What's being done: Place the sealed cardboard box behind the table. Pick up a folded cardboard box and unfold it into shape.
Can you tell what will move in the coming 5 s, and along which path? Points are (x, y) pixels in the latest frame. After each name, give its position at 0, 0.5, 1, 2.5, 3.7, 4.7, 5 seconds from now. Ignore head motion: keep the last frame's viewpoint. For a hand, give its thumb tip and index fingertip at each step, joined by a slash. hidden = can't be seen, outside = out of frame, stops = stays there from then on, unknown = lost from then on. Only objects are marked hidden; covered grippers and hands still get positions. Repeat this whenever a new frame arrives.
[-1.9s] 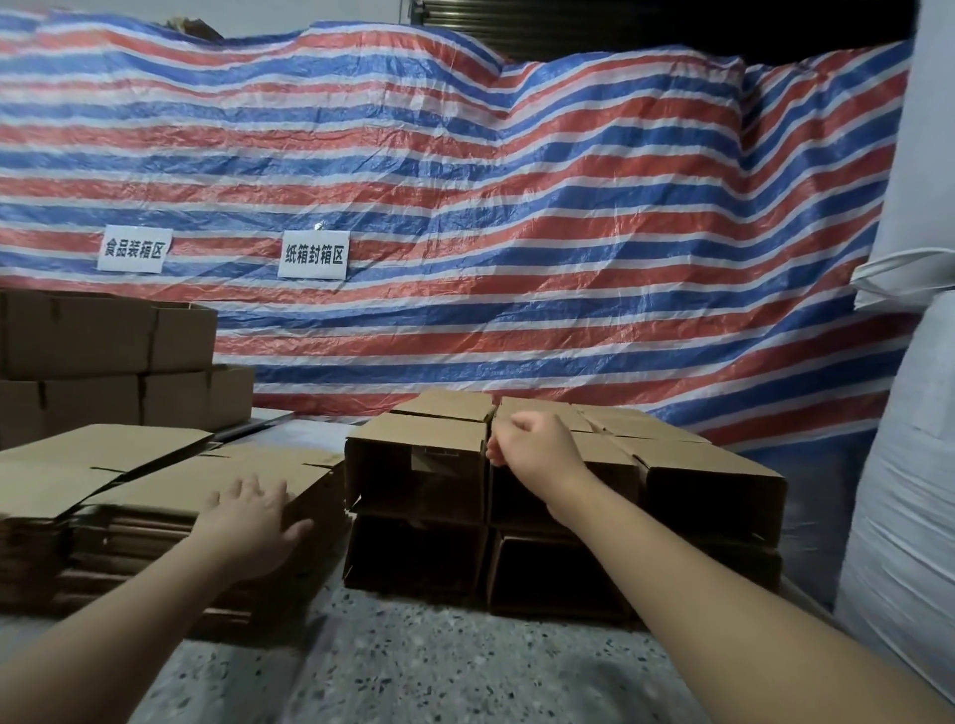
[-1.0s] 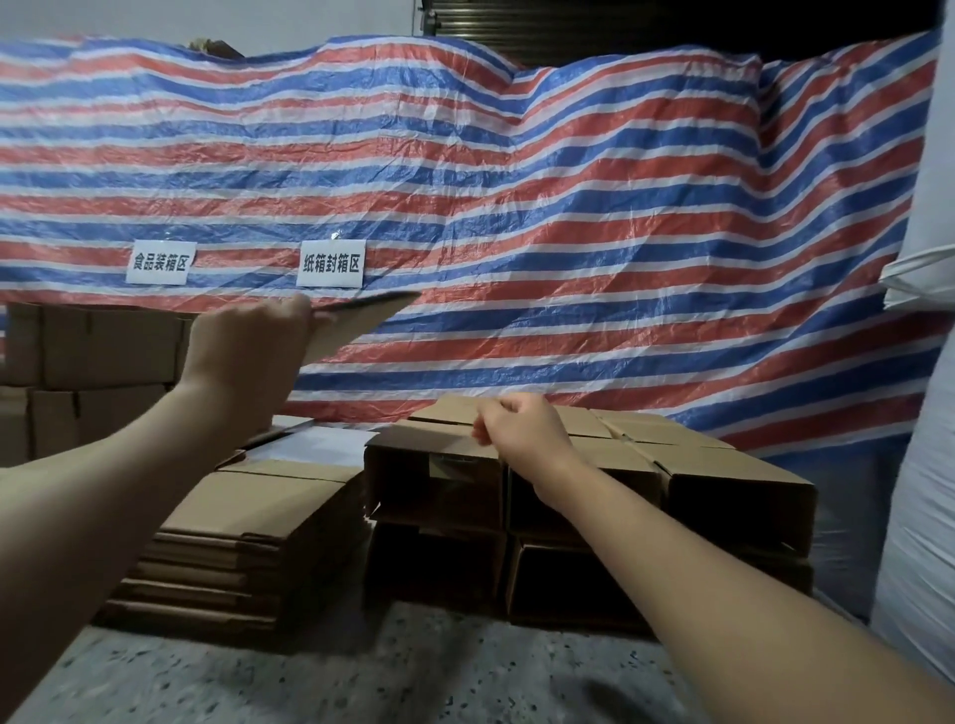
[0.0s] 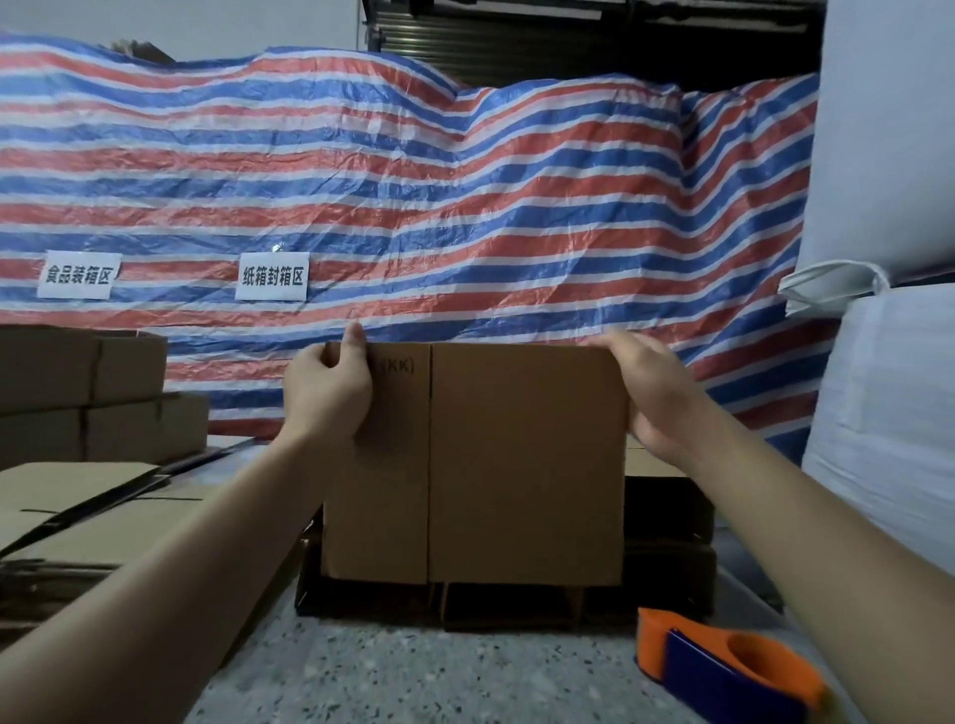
brown cardboard box: (475, 463) (511, 575) (516, 641) (517, 662) (516, 670) stops
left hand: (355, 317)/(364, 364) (391, 420)/(407, 446) (429, 490)/(411, 508) (403, 489)/(468, 534) (438, 563)/(450, 558) (446, 559)/(451, 568) (439, 560)/(408, 486)
right hand: (592, 327)/(569, 363) (621, 433)/(595, 449) (621, 493)/(603, 525) (634, 535)/(567, 555) (594, 564)/(573, 579) (595, 561)/(582, 565) (585, 577)/(600, 494)

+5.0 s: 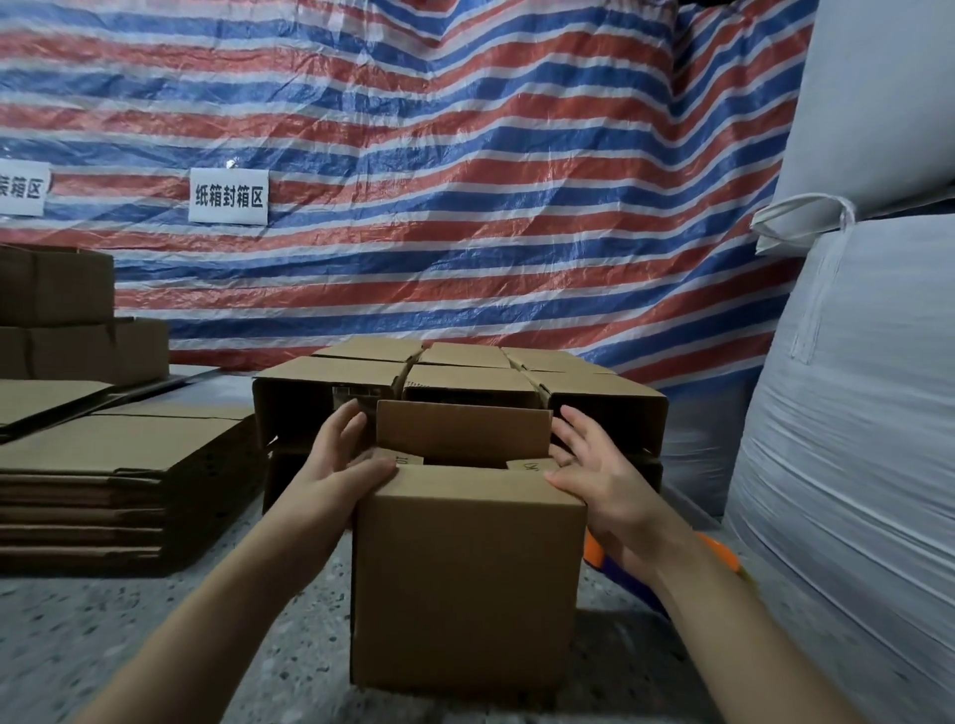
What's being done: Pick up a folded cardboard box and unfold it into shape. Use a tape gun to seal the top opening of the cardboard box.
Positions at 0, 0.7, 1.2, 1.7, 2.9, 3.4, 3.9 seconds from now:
orange and blue tape gun: (686, 567) (686, 567) (686, 567) (686, 567) (656, 567) (653, 420) (542, 389)
left hand: (397, 459)/(367, 393) (391, 458)/(398, 435) (391, 452)/(409, 447) (511, 493)/(504, 435) (522, 469)/(496, 478) (516, 468)/(492, 481) (444, 412)/(469, 451)
right hand: (535, 475)/(556, 404) (547, 464)/(535, 447) (551, 463)/(542, 446) (551, 468)/(540, 453) (615, 549)/(673, 570) (629, 385)/(656, 428) (508, 330)/(504, 359)

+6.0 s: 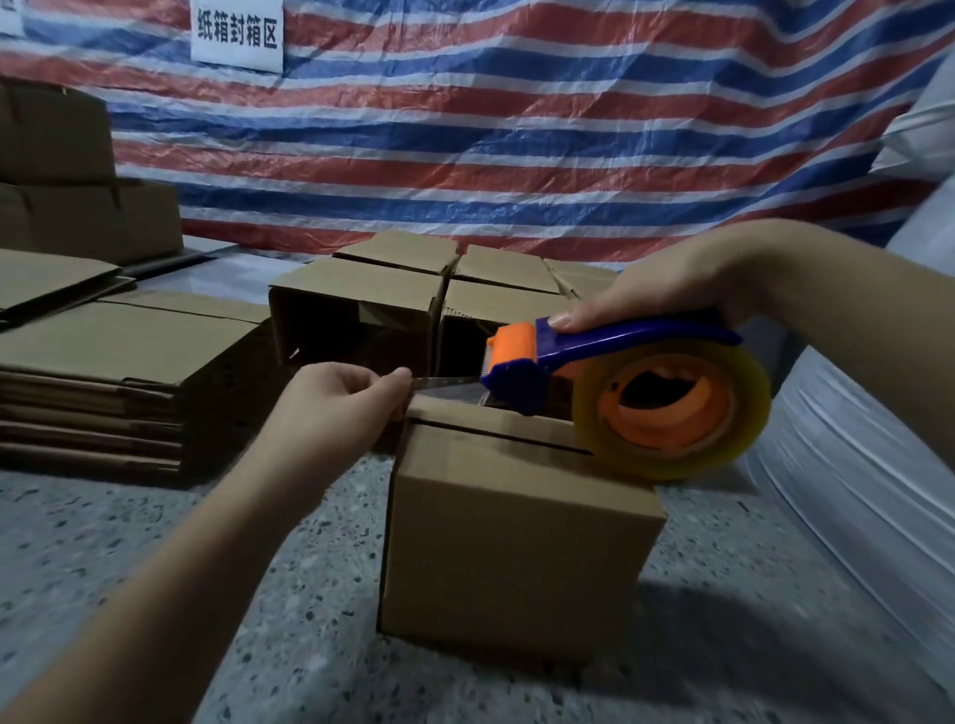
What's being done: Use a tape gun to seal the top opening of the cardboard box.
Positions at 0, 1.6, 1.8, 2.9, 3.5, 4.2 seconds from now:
brown cardboard box: (516, 530) (518, 530) (519, 528) (541, 534) (507, 519) (507, 516)
orange and blue tape gun: (634, 391) hidden (707, 400) (782, 466) (810, 462) (694, 520)
left hand: (409, 363)/(403, 414) (445, 392)/(417, 436) (446, 396)/(422, 437) (592, 495)/(564, 382) (684, 533)/(646, 403) (693, 533)/(672, 412)

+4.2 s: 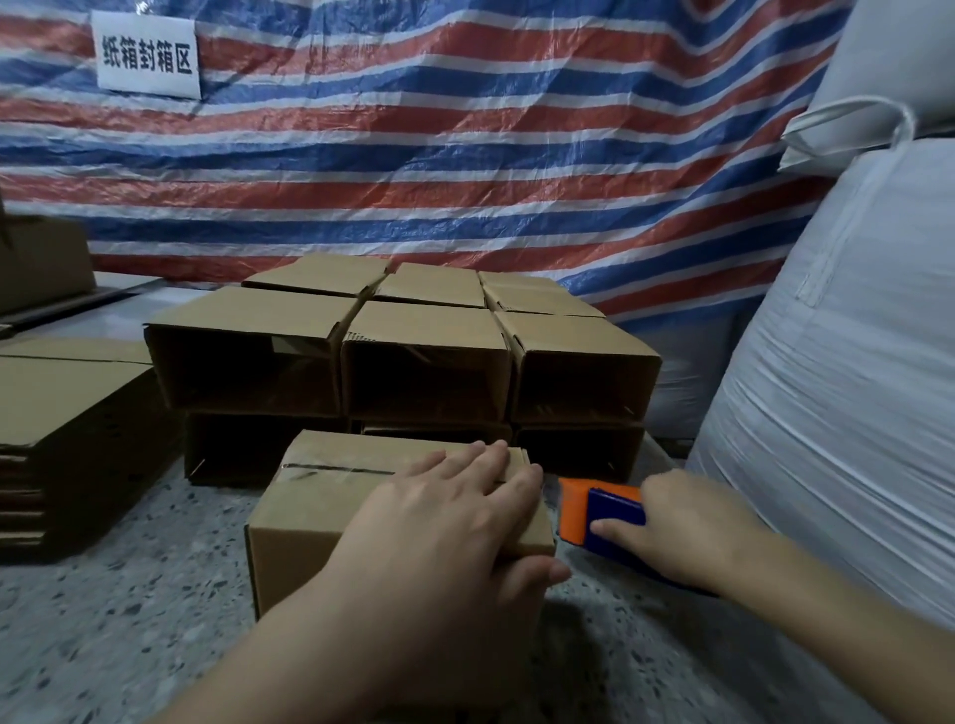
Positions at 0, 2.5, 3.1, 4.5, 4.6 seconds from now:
brown cardboard box: (395, 560) hidden (354, 119) (338, 237) (338, 237)
orange and blue tape gun: (627, 530) (593, 533) stops

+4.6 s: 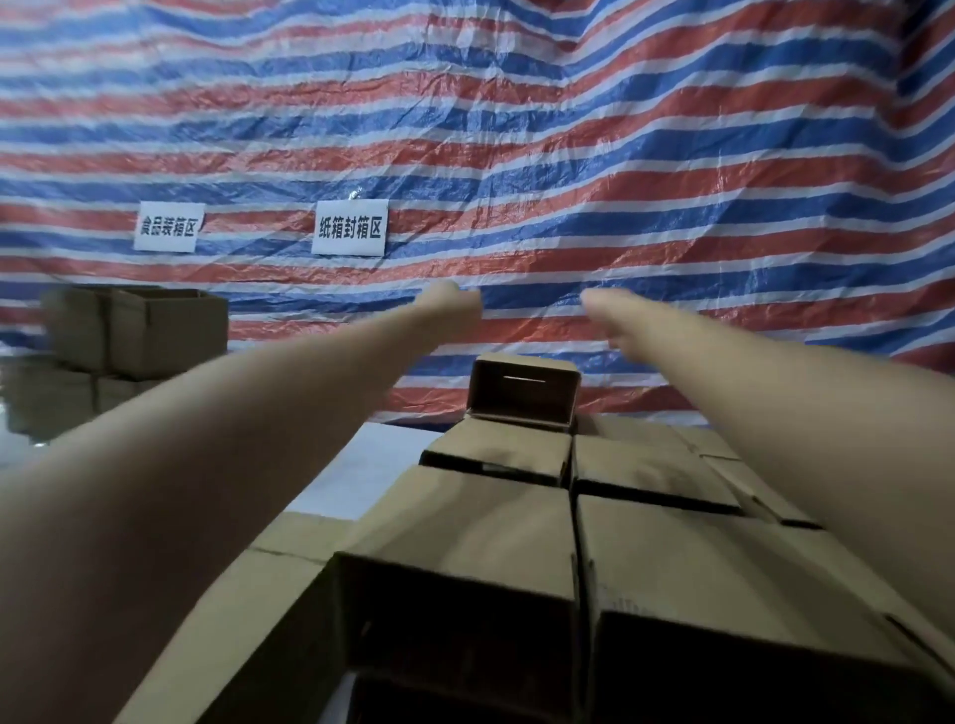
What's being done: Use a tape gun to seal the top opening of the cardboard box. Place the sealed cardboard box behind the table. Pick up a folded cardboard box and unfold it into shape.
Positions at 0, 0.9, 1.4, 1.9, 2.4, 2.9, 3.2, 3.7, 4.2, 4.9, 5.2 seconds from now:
brown cardboard box: (239, 612) (239, 612) (123, 636) (79, 635) (288, 249) (791, 466) outside outside outside outside outside
left hand: (473, 289)/(465, 317) outside/(218, 651) (218, 723)/(202, 686) (111, 675)/(153, 650) (15, 83)/(21, 49) unknown
right hand: (588, 303)/(593, 310) (892, 275)/(829, 357) (802, 394)/(754, 476) (749, 463)/(708, 547) (840, 249)/(816, 339) outside outside outside outside outside outside

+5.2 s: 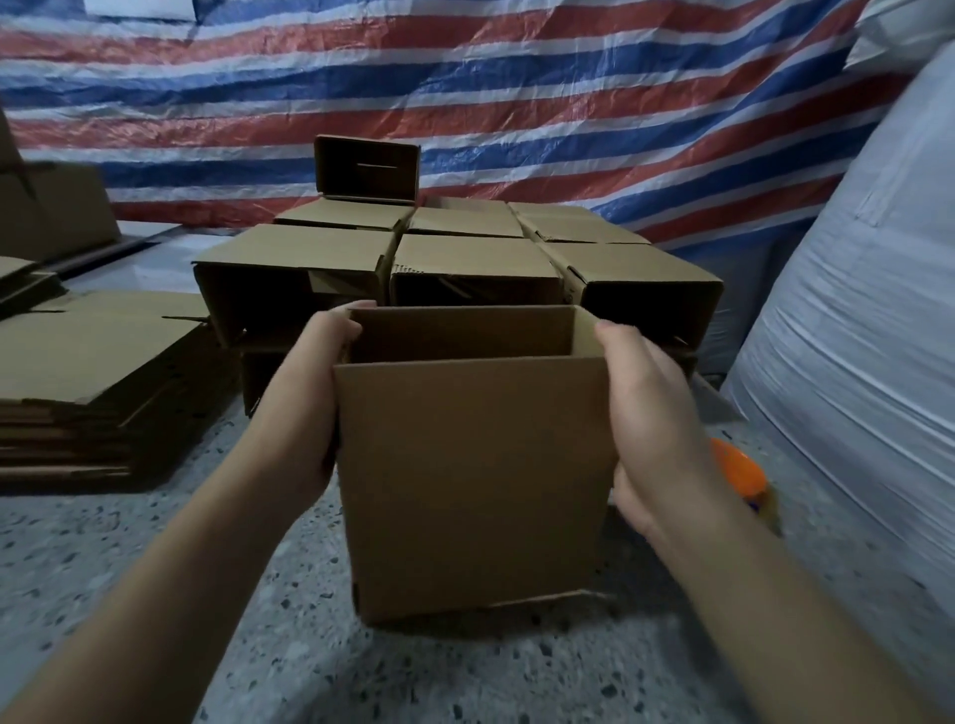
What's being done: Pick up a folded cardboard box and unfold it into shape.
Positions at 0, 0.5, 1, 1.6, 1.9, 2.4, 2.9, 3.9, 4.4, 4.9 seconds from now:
brown cardboard box: (475, 466) (489, 461) (487, 465) (489, 470) (491, 470) (492, 476) (491, 477) (483, 482) stops
left hand: (352, 323)/(390, 307) (348, 331)/(382, 288) (376, 317)/(417, 354) (400, 378)/(395, 329) (397, 390)/(409, 341) (400, 387)/(415, 338) (387, 375)/(405, 402) (392, 393)/(359, 306) (385, 397)/(394, 379) (440, 367)/(457, 352)
right hand: (599, 319)/(550, 334) (629, 352)/(586, 377) (635, 347)/(567, 376) (626, 360)/(578, 391) (619, 382)/(566, 388) (559, 403)/(548, 356) (580, 382)/(564, 386) (552, 401)/(598, 312) (575, 415)/(571, 382) (570, 399)/(558, 389)

